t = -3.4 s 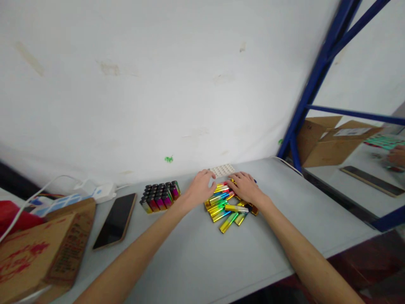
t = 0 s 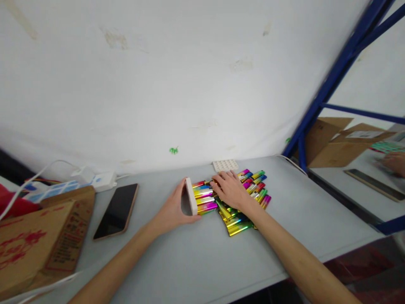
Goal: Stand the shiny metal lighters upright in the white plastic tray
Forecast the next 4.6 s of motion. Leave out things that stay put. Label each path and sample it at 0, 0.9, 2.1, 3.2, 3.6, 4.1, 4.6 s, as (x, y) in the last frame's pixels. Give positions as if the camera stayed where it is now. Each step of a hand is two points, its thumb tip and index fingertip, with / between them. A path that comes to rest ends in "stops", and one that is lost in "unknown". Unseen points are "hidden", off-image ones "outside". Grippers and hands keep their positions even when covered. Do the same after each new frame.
white plastic tray: (191, 196) (189, 200) (186, 200) (190, 167) (203, 168) (205, 168) (201, 168)
white plastic tray: (225, 165) (225, 165) (225, 165) (225, 165) (224, 165) (223, 165) (224, 156)
bunch of shiny multicolored lighters: (206, 198) (203, 201) (207, 202) (228, 199) stops
left hand: (197, 216)/(187, 177) (196, 219)/(192, 177) (191, 220)/(191, 184) (181, 165)/(181, 160) (194, 175)/(195, 170) (198, 174)/(200, 168) (198, 174)/(195, 160)
right hand: (210, 183)/(212, 182) (208, 187)/(208, 190) (197, 199)/(198, 199) (208, 177)/(205, 176) (236, 161)/(236, 161) (238, 160)/(237, 160) (238, 153)/(235, 155)

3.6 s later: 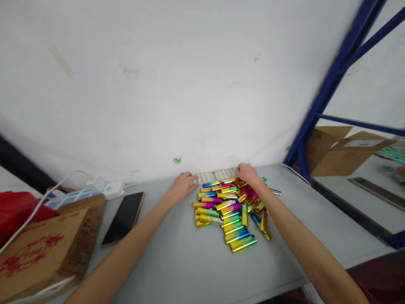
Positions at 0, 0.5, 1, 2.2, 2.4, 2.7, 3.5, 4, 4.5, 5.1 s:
white plastic tray: (226, 174) (225, 174) (226, 166) (188, 244) (167, 242) (178, 217) (193, 205) (200, 204) stops
gold and silver lighter: hidden hidden hidden (230, 174) (230, 174) (222, 174) (217, 184) (203, 188) (209, 196) (212, 197)
left hand: (197, 184)/(198, 179) (201, 183)/(203, 177) (200, 183)/(197, 170) (171, 266)/(178, 235) (156, 260)/(159, 231) (172, 231)/(169, 211) (190, 217)/(188, 198) (198, 215)/(196, 196) (199, 216)/(193, 196) (197, 216)/(192, 199)
right hand: (238, 170)/(238, 170) (240, 169)/(239, 169) (239, 163)/(237, 165) (228, 178)/(229, 176) (225, 176)/(228, 173) (214, 176)/(217, 174) (212, 178)/(211, 184) (198, 190)/(200, 189) (204, 185)/(206, 196) (198, 192)/(215, 205)

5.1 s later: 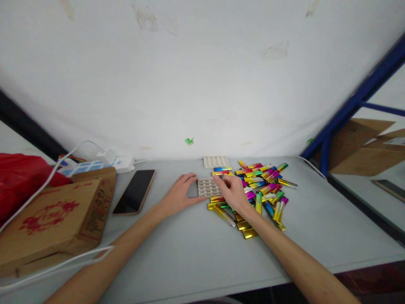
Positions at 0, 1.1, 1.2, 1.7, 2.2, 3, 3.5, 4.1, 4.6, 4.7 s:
gold and silver lighter: (226, 182) (218, 181) (216, 180) (204, 176) (199, 176) stops
green and gold lighter: hidden hidden hidden hidden hidden (282, 165) (283, 153) (213, 178) (215, 185) (216, 185)
right hand: (211, 175)/(227, 190) (209, 177)/(215, 186) (208, 178)/(212, 186) (202, 173)/(208, 179) (197, 178)/(204, 180) (279, 160)/(281, 162) (273, 144)/(277, 149) (201, 176)/(209, 185) (202, 183)/(215, 192) (204, 182)/(217, 191)

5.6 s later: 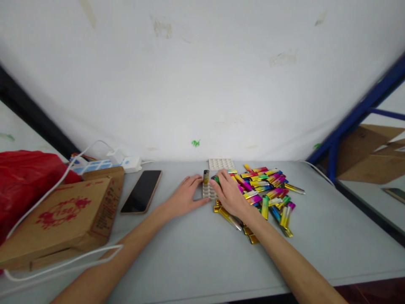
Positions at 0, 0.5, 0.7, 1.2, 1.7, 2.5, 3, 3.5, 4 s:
green and gold lighter: (216, 182) (213, 179) (211, 180) (206, 180) stops
red and gold lighter: hidden hidden hidden hidden (250, 170) (233, 167) (225, 179) (231, 186) (231, 183)
right hand: (211, 179)/(213, 186) (211, 176)/(212, 182) (211, 177)/(212, 184) (201, 180)/(208, 181) (252, 173)/(248, 174) (234, 166)/(235, 163) (219, 172)/(223, 183) (220, 180)/(230, 193) (220, 178)/(226, 190)

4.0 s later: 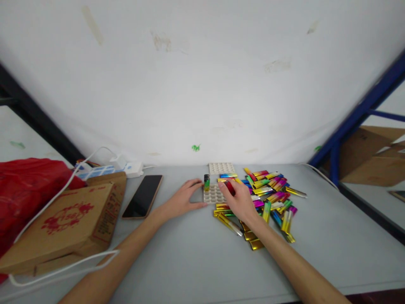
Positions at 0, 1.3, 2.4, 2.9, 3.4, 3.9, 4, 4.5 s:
red and gold lighter: (230, 187) (207, 189) stops
green and gold lighter: hidden hidden (263, 178) (255, 172) (237, 185) (228, 190) (227, 195) (226, 194)
right hand: (219, 183)/(226, 194) (204, 189)/(211, 188) (261, 185)/(257, 183) (254, 175)/(255, 174) (232, 173)/(232, 189) (217, 183)/(226, 199) (214, 188)/(228, 202) (215, 190)/(225, 202)

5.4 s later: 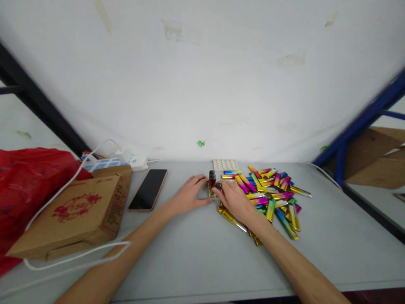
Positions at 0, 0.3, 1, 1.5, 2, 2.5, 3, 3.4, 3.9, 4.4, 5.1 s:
gold and silver lighter: (234, 220) (234, 220) (231, 224) (242, 174) (238, 183) (234, 190) (236, 190) (234, 192) (233, 187) (230, 188) (212, 191)
right hand: (211, 189)/(214, 191) (210, 188)/(215, 188) (237, 225)/(233, 223) (243, 166)/(243, 174) (235, 171)/(230, 179) (224, 186)/(234, 198) (223, 184)/(235, 198) (224, 192)/(233, 200) (223, 185)/(226, 191) (221, 187)/(229, 198) (210, 191)/(215, 192)

